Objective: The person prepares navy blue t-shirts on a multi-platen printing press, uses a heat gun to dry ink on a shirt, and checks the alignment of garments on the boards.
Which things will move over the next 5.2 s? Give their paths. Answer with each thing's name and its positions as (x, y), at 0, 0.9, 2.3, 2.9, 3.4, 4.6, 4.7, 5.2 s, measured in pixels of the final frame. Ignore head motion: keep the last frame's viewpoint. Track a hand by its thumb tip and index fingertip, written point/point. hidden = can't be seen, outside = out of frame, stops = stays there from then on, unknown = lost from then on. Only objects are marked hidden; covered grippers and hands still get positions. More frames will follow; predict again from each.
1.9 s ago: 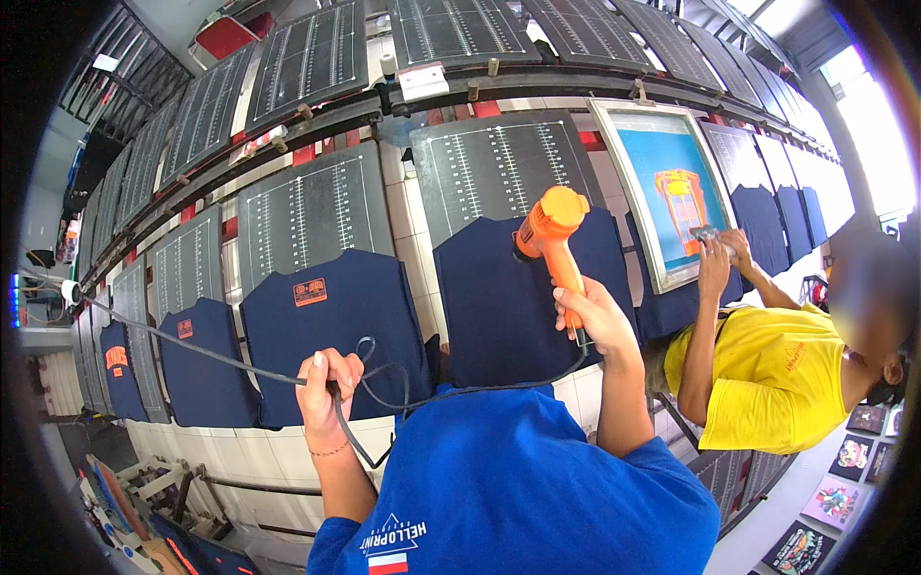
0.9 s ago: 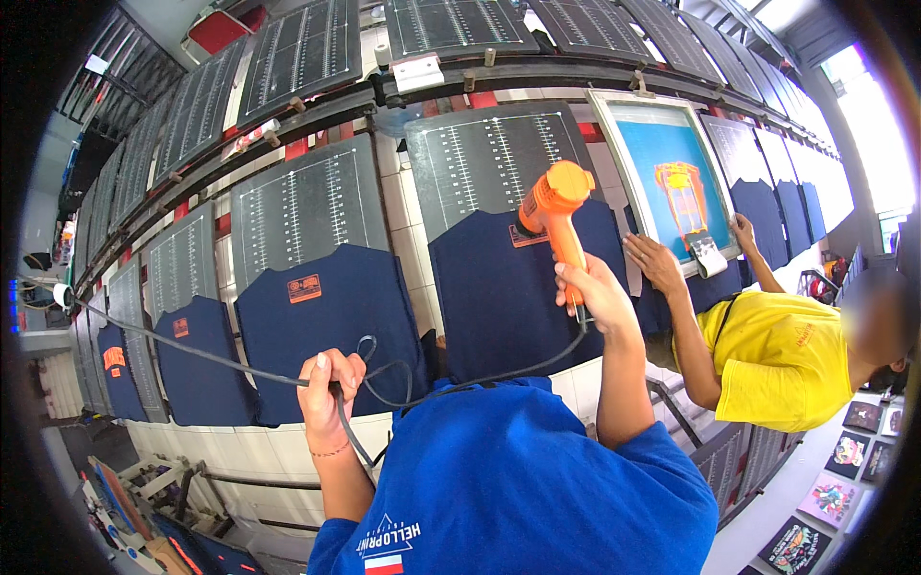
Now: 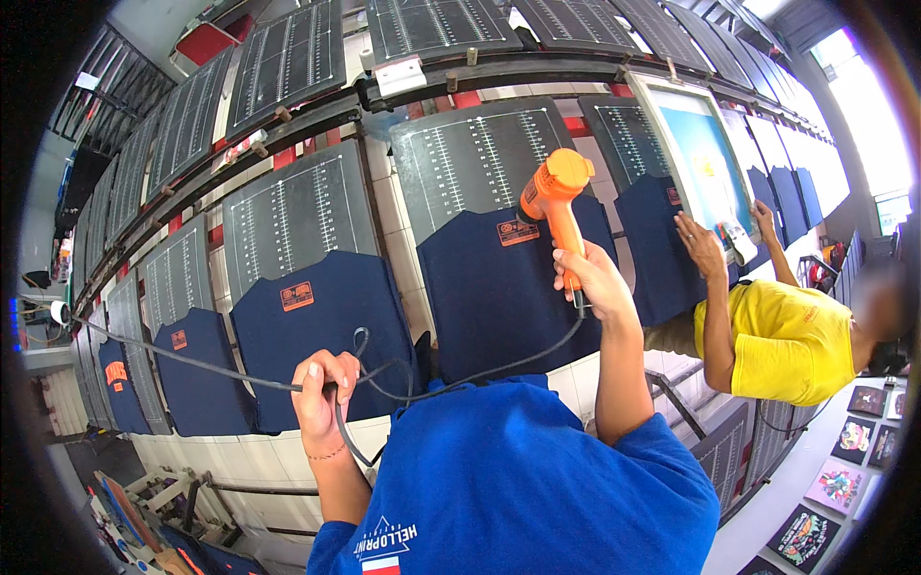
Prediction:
orange heat gun: (555, 200) (567, 225) (522, 207) (564, 232) (702, 202) (717, 188) stops
black power cord: (330, 390) (313, 391) (326, 411) (343, 427) (540, 395) (635, 324) (627, 318) (570, 272)
left hand: (307, 359)/(342, 388) (286, 364)/(320, 386) (324, 386)/(351, 412) (350, 404)/(366, 432) (568, 375)/(554, 403) (642, 304)/(641, 322) (633, 298)/(632, 307) (569, 260)/(569, 252)
right hand: (556, 252)/(554, 254) (575, 277)/(572, 277) (523, 259)/(522, 260) (564, 283)/(564, 286) (702, 236)/(692, 238) (725, 221)/(719, 226) stops

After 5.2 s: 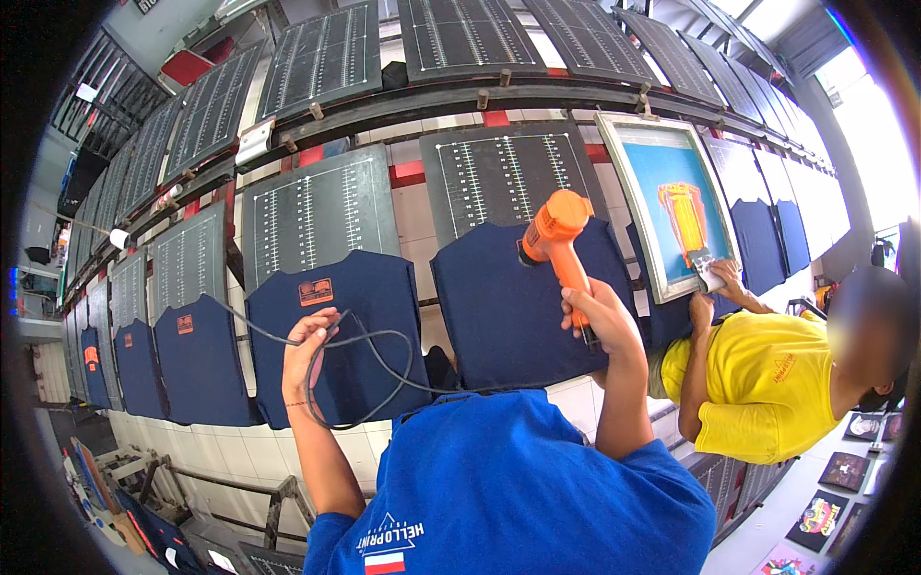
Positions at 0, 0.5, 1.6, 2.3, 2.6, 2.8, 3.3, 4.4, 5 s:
orange heat gun: (558, 240) (568, 231) (582, 235) (581, 218) (565, 220) (553, 218) (553, 231) (562, 225) (516, 269)
black power cord: (324, 342) (313, 351) (337, 400) (348, 401) (351, 401) (354, 402) (354, 401) (358, 394) (380, 399)
left hand: (324, 331)/(327, 322) (297, 330)/(308, 328) (344, 362)/(359, 395) (357, 365)/(369, 398) (363, 367)/(374, 398) (366, 368)/(375, 399) (364, 364)/(376, 397) (369, 357)/(379, 389) (400, 361)/(404, 394)
right hand: (565, 290)/(565, 296) (571, 281)/(568, 283) (584, 283)/(581, 284) (580, 263)/(578, 267) (568, 268)/(567, 274) (557, 269)/(556, 272) (559, 282)/(558, 285) (562, 277)/(559, 280) (498, 360)/(490, 335)

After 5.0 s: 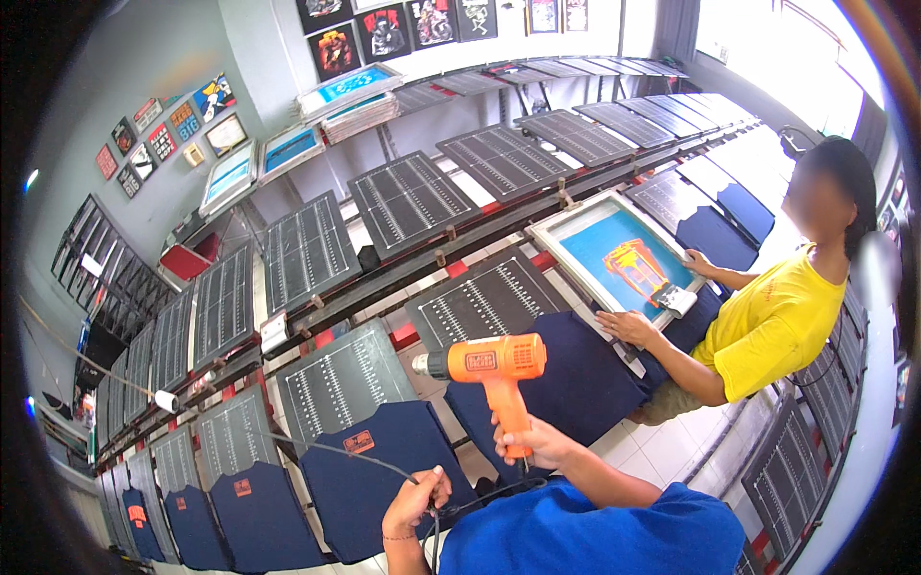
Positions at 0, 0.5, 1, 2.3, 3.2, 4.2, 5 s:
orange heat gun: (494, 371) (524, 405) (584, 338) (655, 242) (657, 243) (661, 241) (669, 242)
black power cord: (429, 499) (445, 499) (481, 494) (697, 259) (646, 365) (600, 411) (597, 410)
left hand: (436, 466)/(448, 491) (458, 469)/(464, 494) (491, 464)/(500, 492) (757, 276)/(735, 270) (640, 334)/(630, 371) (572, 382)/(587, 404) (568, 382)/(588, 403)
right hand: (504, 437)/(495, 424) (523, 475)/(515, 449) (586, 398)/(578, 383) (665, 261)/(665, 268) (667, 266)/(667, 272) (672, 262)/(673, 269) (679, 263)/(681, 269)

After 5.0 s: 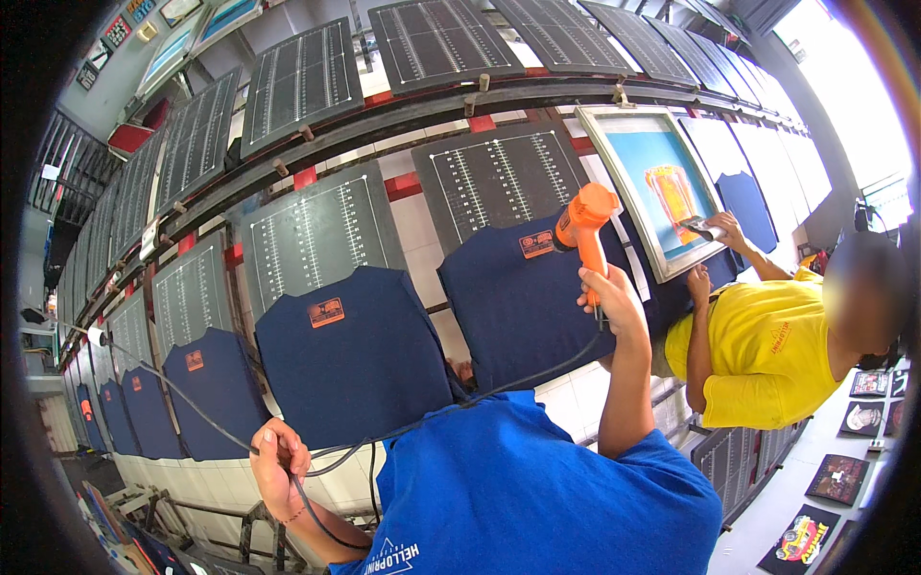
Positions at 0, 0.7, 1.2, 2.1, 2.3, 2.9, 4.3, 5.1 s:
orange heat gun: (584, 229) (575, 212) (562, 213) (553, 236) (572, 234) (495, 258) (436, 317) (439, 323)
black power cord: (286, 466) (292, 462) (296, 462) (300, 461) (300, 459) (384, 425) (420, 399) (411, 406)
left hand: (257, 426)/(288, 449) (267, 423)/(294, 448) (272, 425)/(299, 449) (279, 417)/(305, 443) (282, 418)/(308, 442) (406, 402)/(417, 419) (459, 414)/(439, 346) (462, 416)/(428, 356)
right hand: (582, 269)/(585, 278) (572, 255)/(575, 263) (565, 256)/(566, 263) (562, 282)/(563, 288) (574, 283)/(577, 286) (505, 346)/(476, 297) (424, 375)/(423, 344) (421, 382)/(423, 357)

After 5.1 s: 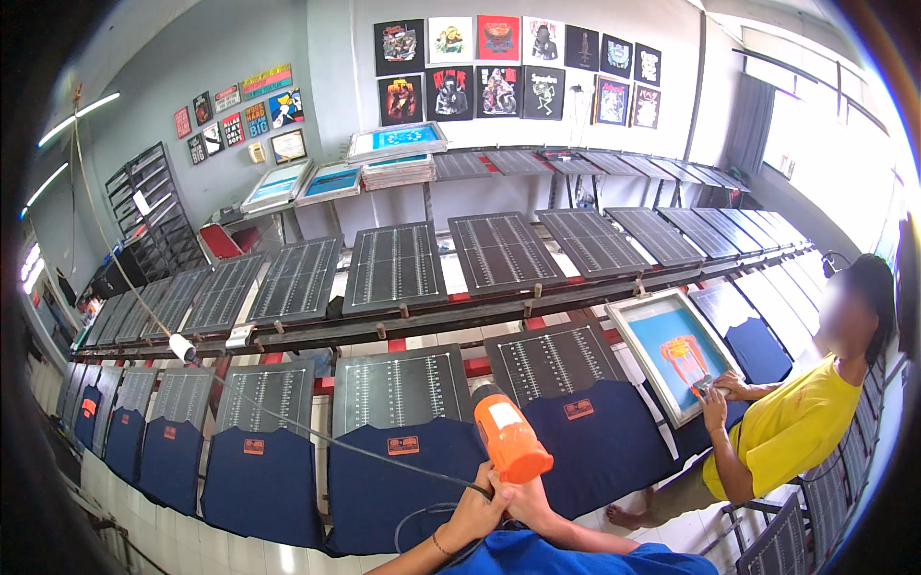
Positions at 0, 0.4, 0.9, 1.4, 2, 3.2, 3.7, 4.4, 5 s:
orange heat gun: (508, 440) (499, 431) (519, 426) (525, 423) (534, 435) (510, 464) (613, 419) (712, 343) (709, 338)
black power cord: (482, 492) (475, 478) (402, 490) (315, 531) (328, 539) (324, 523) (331, 547) (501, 565) (523, 541)
left hand: (523, 495)/(499, 460) (496, 473)/(501, 453) (403, 467)/(422, 472) (305, 513)/(311, 520) (322, 527)/(320, 529) (325, 529)/(316, 521) (314, 541)/(309, 545) (489, 549)/(486, 554) (512, 525)/(499, 528)
right hand: (489, 481)/(492, 466) (486, 465)/(487, 453) (500, 467)/(504, 450) (507, 459)/(509, 450) (516, 473)/(518, 457) (508, 494)/(506, 472) (599, 449)/(601, 427) (715, 359)/(711, 359) (713, 349)/(708, 351)

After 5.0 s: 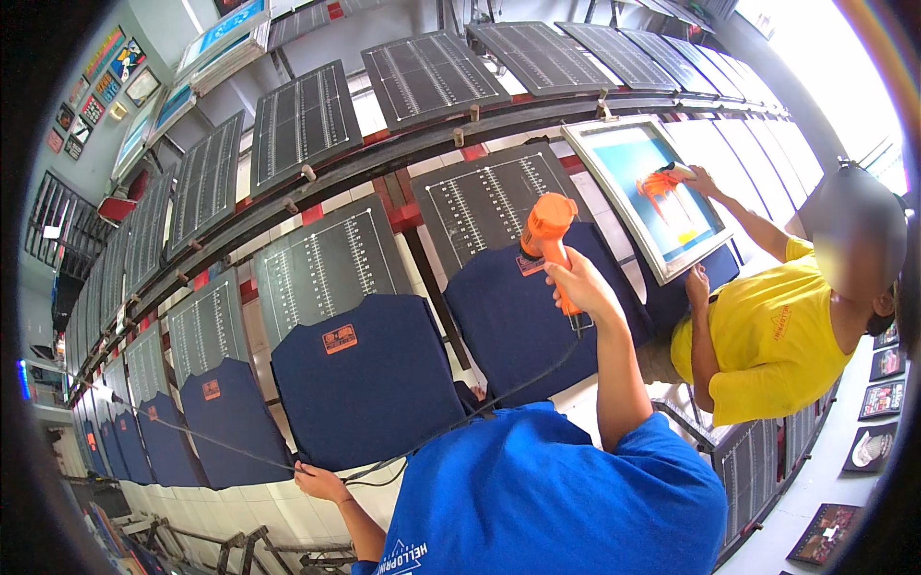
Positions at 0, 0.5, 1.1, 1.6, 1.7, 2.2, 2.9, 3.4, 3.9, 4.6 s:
orange heat gun: (548, 237) (543, 238) (538, 239) (547, 256) (547, 248) (558, 250) (564, 239) (567, 232) (575, 242) (576, 251)
right hand: (548, 262)/(548, 259) (542, 263)/(542, 261) (539, 268)/(540, 271) (550, 286)/(552, 288) (548, 278)/(550, 280) (557, 278)/(558, 281) (562, 265)/(562, 267) (561, 256)/(562, 259) (569, 268)/(569, 269) (573, 279)/(574, 280)

